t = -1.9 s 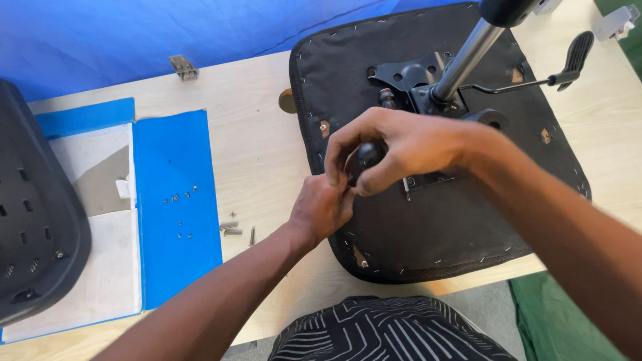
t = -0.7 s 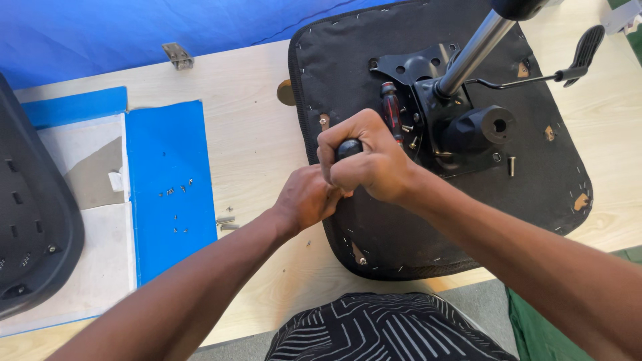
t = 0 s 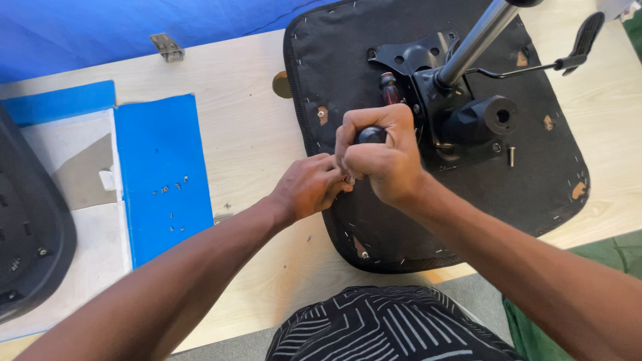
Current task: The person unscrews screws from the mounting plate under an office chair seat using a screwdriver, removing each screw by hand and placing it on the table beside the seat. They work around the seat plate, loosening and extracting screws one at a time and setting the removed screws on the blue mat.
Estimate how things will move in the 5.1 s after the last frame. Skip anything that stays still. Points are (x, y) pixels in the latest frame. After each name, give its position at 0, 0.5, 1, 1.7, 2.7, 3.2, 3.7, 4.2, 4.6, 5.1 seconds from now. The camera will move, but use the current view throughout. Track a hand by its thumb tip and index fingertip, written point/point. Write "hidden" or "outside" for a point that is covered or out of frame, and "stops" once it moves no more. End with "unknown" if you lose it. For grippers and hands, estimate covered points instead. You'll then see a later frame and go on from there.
black-handled screwdriver: (368, 140) (381, 134) (346, 120) (355, 159) (335, 142) (341, 141) (357, 149) (336, 163) (344, 170) (346, 155)
left hand: (345, 188)/(347, 181) (348, 186)/(342, 178) (351, 182)/(345, 178) (341, 182)/(341, 180) (347, 179)/(334, 185) (343, 181)/(338, 182) (338, 184)/(339, 181) (351, 170)/(340, 177) (350, 176)/(344, 168) (347, 178)/(337, 183)
right hand: (357, 158)/(354, 165) (367, 144)/(364, 151) (342, 146)/(336, 148) (309, 157)/(358, 178) (302, 128)/(335, 145) (310, 118)/(334, 147) (336, 106)/(356, 137) (284, 160)/(314, 170) (298, 169)/(316, 185) (315, 127)/(347, 154)

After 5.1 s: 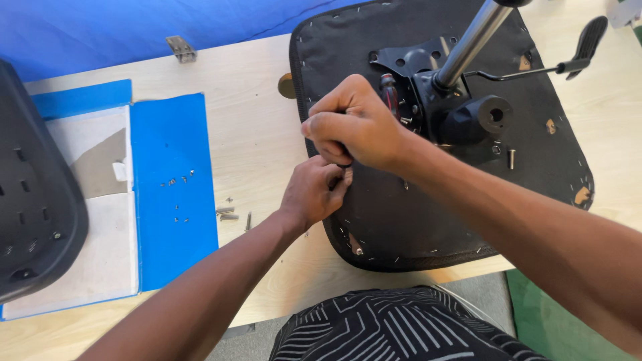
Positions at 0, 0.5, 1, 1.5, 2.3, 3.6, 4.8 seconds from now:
black-handled screwdriver: (343, 152) (342, 153) (336, 142) (341, 145) (356, 152) hidden hidden
left hand: (348, 179)/(338, 184) (343, 183)/(344, 180) (339, 185)/(342, 182) (336, 189)/(341, 185) (340, 192)/(346, 192) (351, 185)/(348, 183) (336, 195)/(340, 176)
right hand: (313, 125)/(344, 152) (322, 146)/(337, 170) (309, 135)/(335, 160) (317, 131)/(341, 154) (331, 125)/(353, 153) (296, 158)/(330, 148) (297, 131)/(328, 154)

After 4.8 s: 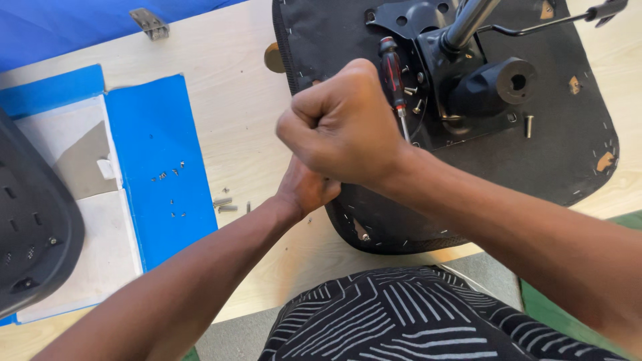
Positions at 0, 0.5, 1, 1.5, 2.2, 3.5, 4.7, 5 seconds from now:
black-handled screwdriver: hidden (350, 112) (354, 110) (347, 115) (351, 120) (333, 140) (340, 135) (338, 133)
left hand: (336, 175)/(339, 154) (345, 159)/(345, 158) (347, 154)/(343, 156) (351, 152)/(343, 155) (348, 154)/(341, 157) (347, 149)/(340, 156) (347, 156)/(346, 155) (344, 157)/(343, 156)
right hand: (287, 111)/(323, 136) (322, 75)/(353, 99) (318, 87)/(339, 113) (317, 111)/(347, 128) (311, 120)/(342, 139) (297, 130)/(321, 151) (307, 127)/(335, 148) (304, 123)/(334, 148)

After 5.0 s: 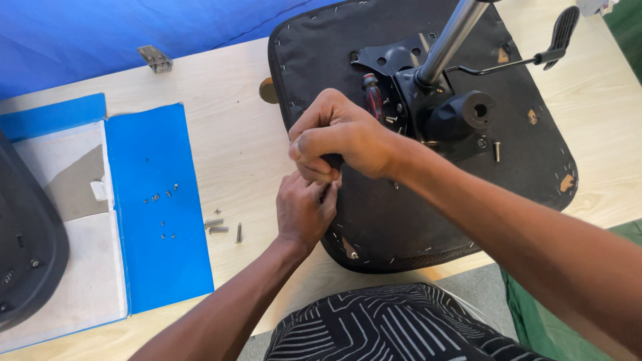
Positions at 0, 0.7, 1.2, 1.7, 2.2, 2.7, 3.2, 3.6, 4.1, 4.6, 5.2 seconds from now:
black-handled screwdriver: (332, 160) (317, 161) (313, 154) (340, 145) (332, 137) (333, 134) (332, 151) (343, 134) (348, 139) (326, 159) (353, 153)
right hand: (301, 151)/(328, 174) (312, 220)/(333, 199) (300, 190)/(334, 185) (308, 155)/(332, 173) (314, 163)/(346, 168) (305, 148)/(337, 165) (296, 164)/(331, 177) (308, 142)/(339, 162) (320, 136)/(349, 150) (324, 163)/(320, 168) (347, 171)/(361, 146)

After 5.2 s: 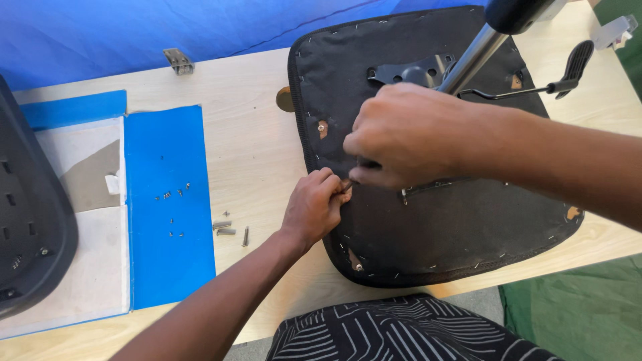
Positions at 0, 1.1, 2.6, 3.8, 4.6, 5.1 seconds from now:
black-handled screwdriver: (367, 163) (354, 178) (388, 148) (372, 170) (343, 175) (342, 183)
right hand: (360, 180)/(375, 157) (386, 177)/(349, 169) (406, 151)/(380, 145) (390, 172)/(365, 175) (376, 191)/(338, 194) (374, 186)/(325, 184)

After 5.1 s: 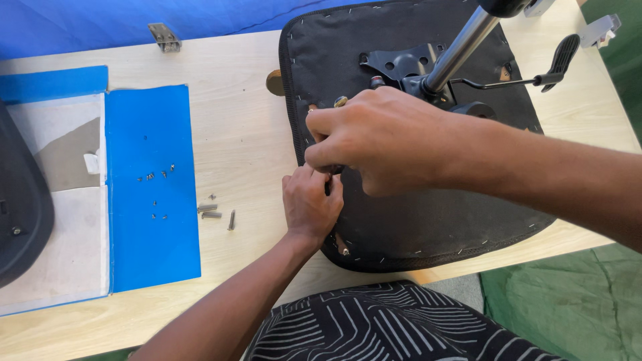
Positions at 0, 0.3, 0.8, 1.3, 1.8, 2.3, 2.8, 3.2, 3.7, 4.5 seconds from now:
black-handled screwdriver: (336, 160) (336, 162) (333, 164) (331, 167) (329, 169) (333, 164) (340, 156) (342, 157) (352, 163) (430, 157)
left hand: (338, 175)/(334, 177) (338, 175)/(330, 184) (338, 179)/(332, 182) (339, 179)/(333, 178) (336, 178)/(332, 185) (340, 185)/(333, 187) (331, 188)/(326, 194) (331, 190)/(326, 192) (332, 185)/(327, 193) (338, 200)/(325, 201)
right hand: (369, 164)/(320, 161) (363, 152)/(340, 150) (348, 176)/(336, 160) (342, 170)/(334, 160) (339, 173)/(335, 158) (344, 165)/(338, 153) (349, 159)/(341, 142) (349, 161)/(343, 141) (356, 169)/(355, 155) (434, 177)/(427, 137)

